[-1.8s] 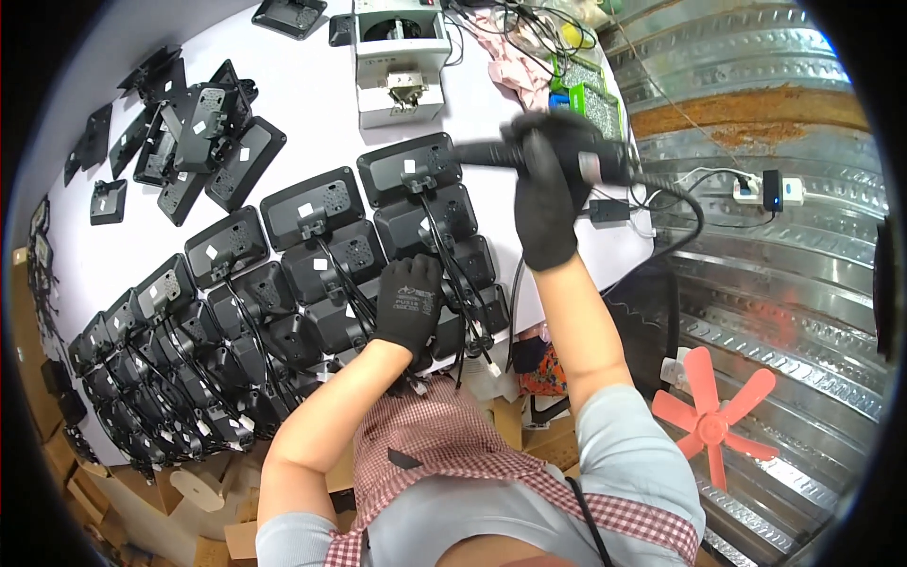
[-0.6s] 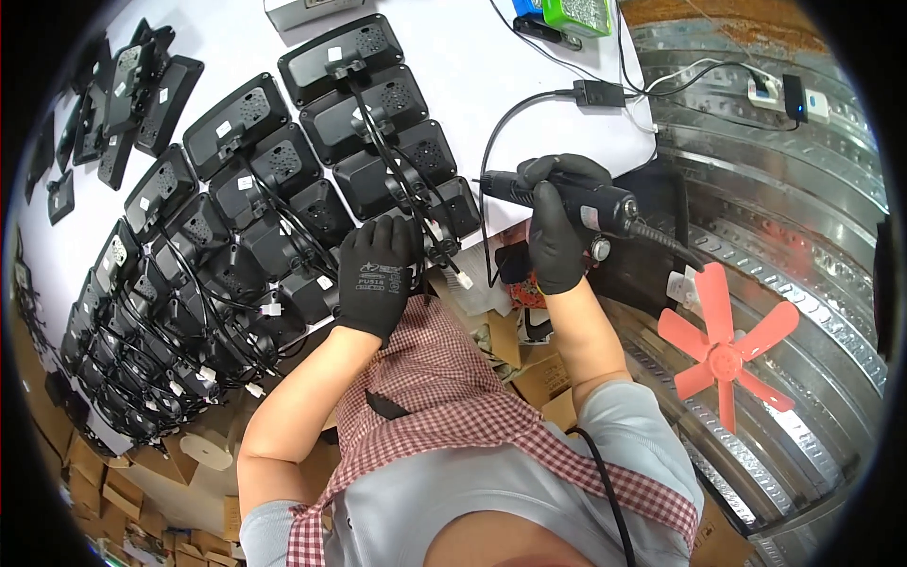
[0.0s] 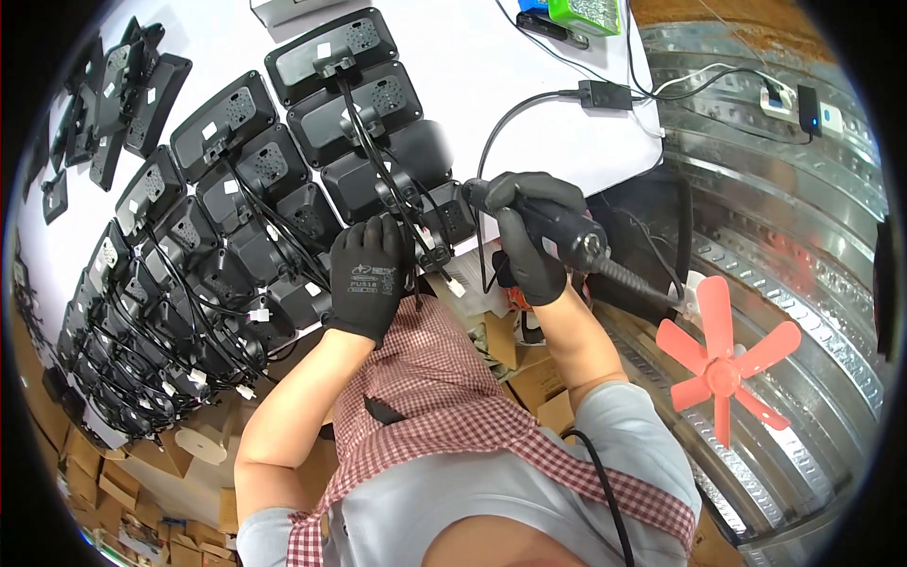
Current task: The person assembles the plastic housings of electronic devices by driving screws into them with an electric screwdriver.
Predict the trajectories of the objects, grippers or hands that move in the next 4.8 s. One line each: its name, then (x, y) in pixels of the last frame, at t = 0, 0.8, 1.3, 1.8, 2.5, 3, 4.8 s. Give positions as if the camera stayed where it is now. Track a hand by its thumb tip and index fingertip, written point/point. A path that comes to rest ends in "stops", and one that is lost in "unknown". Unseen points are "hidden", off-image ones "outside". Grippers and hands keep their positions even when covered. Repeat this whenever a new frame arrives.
black corded electric screwdriver: (543, 220) (576, 172) (601, 151) (603, 237) (601, 263) (586, 236) outside
left hand: (400, 248)/(388, 217) (398, 254)/(388, 218) (416, 264)/(414, 220) (421, 177)/(456, 175) (428, 248)/(435, 244) (396, 257)/(384, 222) (413, 246)/(413, 239)
right hand: (495, 215)/(512, 186) (568, 156)/(587, 140) (620, 137)/(638, 123) (653, 248)/(672, 205) (666, 287)/(687, 228) (594, 228)/(620, 197) outside

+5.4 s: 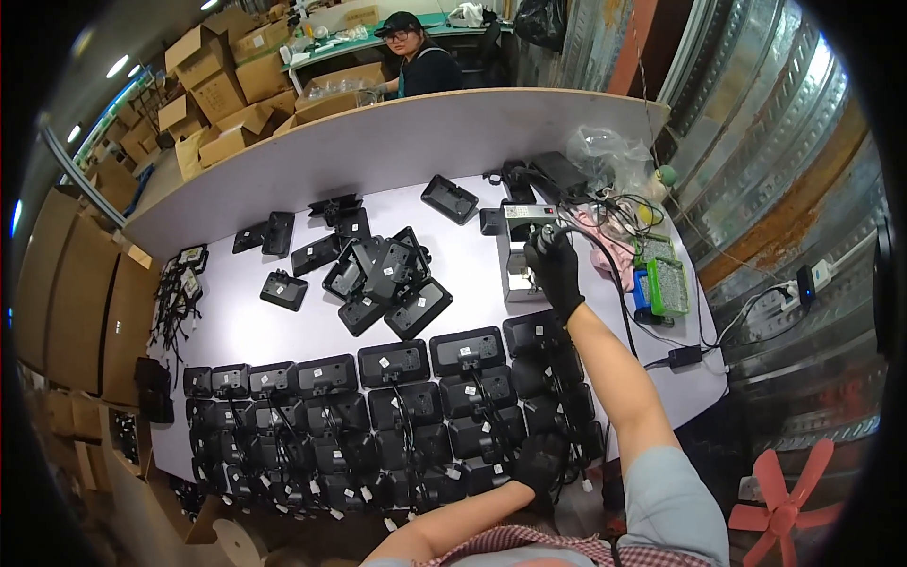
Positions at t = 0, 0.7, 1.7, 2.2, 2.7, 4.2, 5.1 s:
black corded electric screwdriver: (544, 244) (552, 248) (538, 258) (537, 250) (557, 251) (652, 458) (654, 428)
right hand: (525, 245)/(532, 239) (530, 252)/(539, 246) (521, 270)/(525, 254) (517, 262)/(520, 254) (533, 256)/(543, 248) (637, 452)/(652, 437) (636, 425)/(642, 410)

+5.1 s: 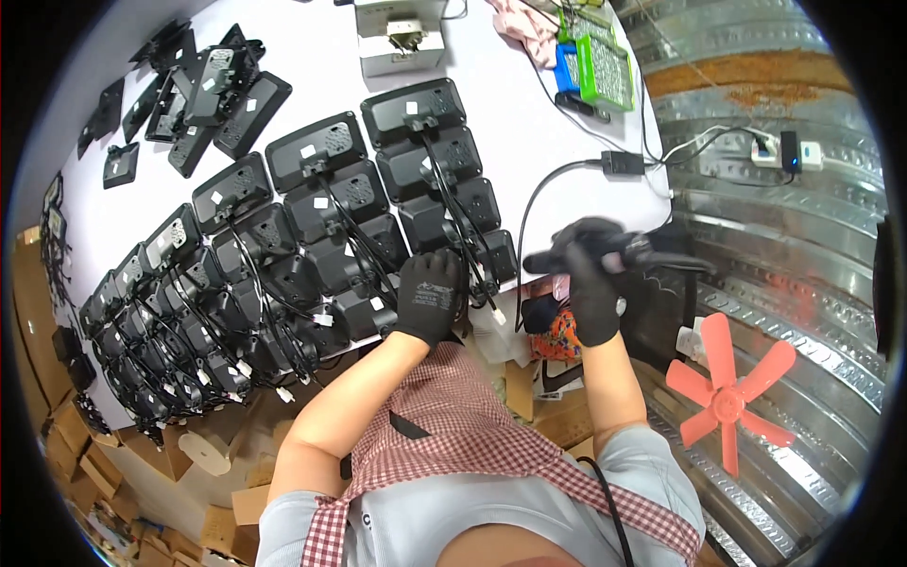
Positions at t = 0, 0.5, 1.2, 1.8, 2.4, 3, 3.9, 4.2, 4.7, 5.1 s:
black corded electric screwdriver: (590, 257) (478, 19) (444, 25) (389, 61) (396, 47) (463, 4) (409, 96) (403, 126) (454, 9) (449, 64)
left hand: (459, 287)/(452, 254) (432, 226)/(433, 192) (422, 145)/(416, 111) (434, 142)/(421, 116) (429, 151)/(418, 119) (430, 149)/(414, 116) (450, 135)/(446, 121) (436, 126)/(444, 113) (455, 176)/(424, 142) (465, 199)/(432, 167)
right hand: (562, 248)/(572, 226) outside (422, 18)/outside (359, 70)/(360, 52) (371, 51)/(373, 32) outside (383, 113)/(377, 83) (375, 146)/(359, 123) outside (419, 62)/(427, 37)

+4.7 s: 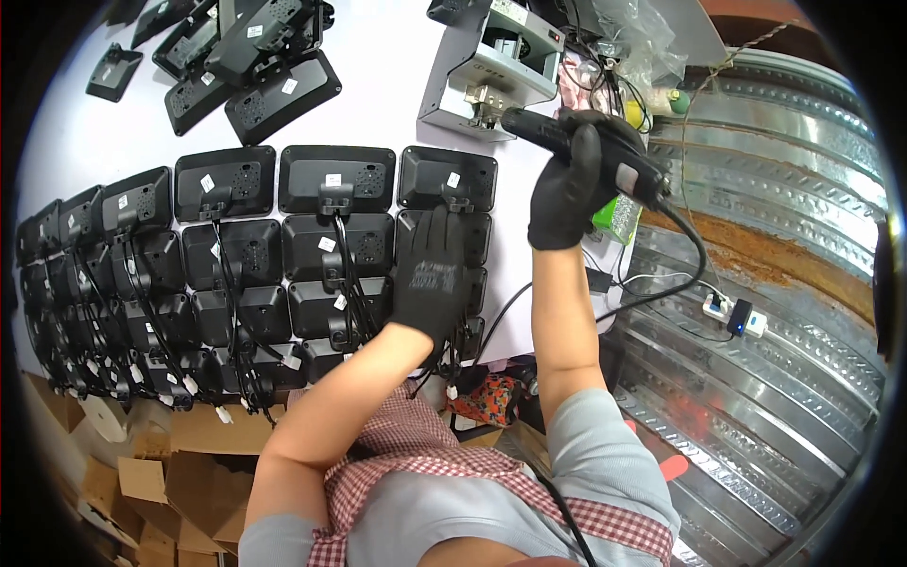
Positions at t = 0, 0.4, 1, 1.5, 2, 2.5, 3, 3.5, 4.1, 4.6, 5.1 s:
black corded electric screwdriver: (584, 150) (544, 195) (491, 225) (488, 235) (422, 236) (424, 231) (606, 167) (559, 134) (476, 303) (431, 323) (567, 150)
left hand: (467, 264)/(451, 218) (466, 286)/(445, 243) (470, 284)/(450, 240) (463, 291)/(450, 243) (447, 295)/(445, 267) (454, 267)/(447, 229) (464, 294)/(441, 249) (470, 298)/(453, 253) (470, 301)/(461, 272) (472, 289)/(468, 260) (472, 296)/(454, 255)
right hand: (587, 130)/(608, 116) (519, 175)/(539, 153) (456, 219)/(481, 194) (458, 234)/(473, 206) (391, 237)/(397, 232) (398, 246)/(394, 217) (608, 150)/(627, 139) (528, 124)/(533, 108) (441, 310)/(453, 282) (398, 323)/(393, 312) (555, 128)/(582, 116)

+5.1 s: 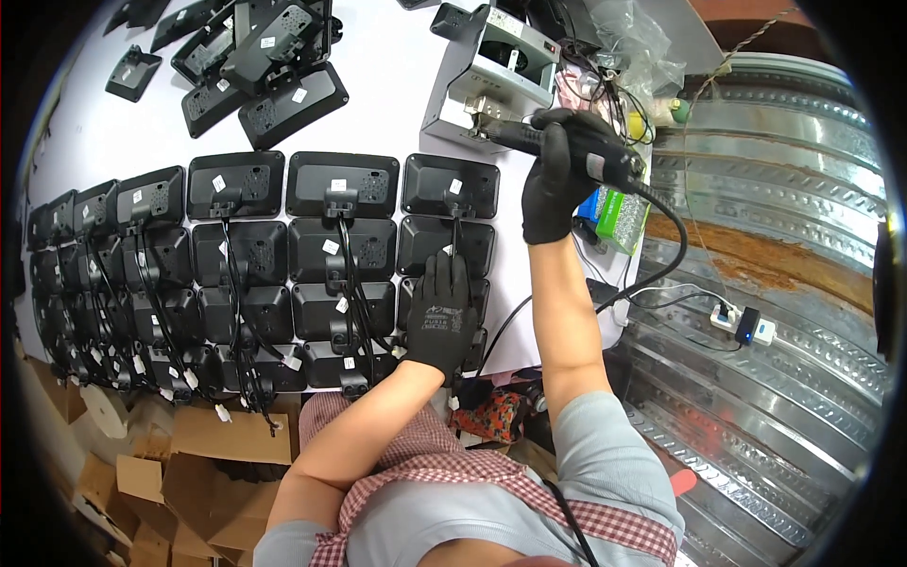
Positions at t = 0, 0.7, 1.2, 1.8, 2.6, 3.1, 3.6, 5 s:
black corded electric screwdriver: (563, 149) (484, 314) (457, 326) (565, 149) (566, 118) (569, 161) (564, 303) (547, 383)
left hand: (474, 302)/(456, 260) (475, 344)/(459, 294) (480, 360)/(468, 312) (467, 350)/(456, 300) (466, 349)/(455, 300) (474, 334)/(455, 288) (436, 324)/(427, 284) (407, 359)/(408, 362)
right hand: (550, 128)/(576, 115) (451, 314)/(471, 288) (421, 317)/(436, 304) (562, 128)/(590, 116) (535, 102)/(547, 86) (563, 132)/(564, 121) (581, 305)/(598, 280) (552, 399)/(568, 390)

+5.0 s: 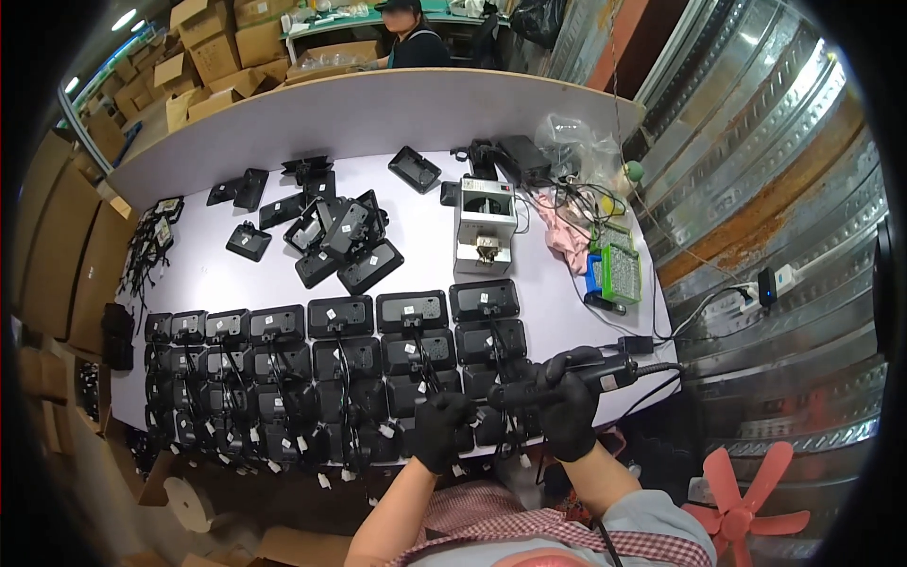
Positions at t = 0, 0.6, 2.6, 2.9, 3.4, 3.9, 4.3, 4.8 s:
black corded electric screwdriver: (563, 386) (571, 423) (501, 236) (526, 320) (517, 404) (506, 417) (526, 256) (524, 240)
left hand: (466, 403)/(469, 409) (481, 417)/(495, 420) (533, 413)/(510, 381) (536, 444)/(516, 407) (534, 446)/(521, 420) (535, 450)/(520, 421) (534, 450)/(520, 418) (536, 447)/(521, 414)
right hand: (553, 378)/(560, 367) (568, 418)/(580, 395) (490, 239)/(487, 235) (512, 314)/(513, 300) (492, 412)/(495, 391) (481, 418)/(483, 405) (516, 249)/(525, 233) (512, 231)/(520, 218)

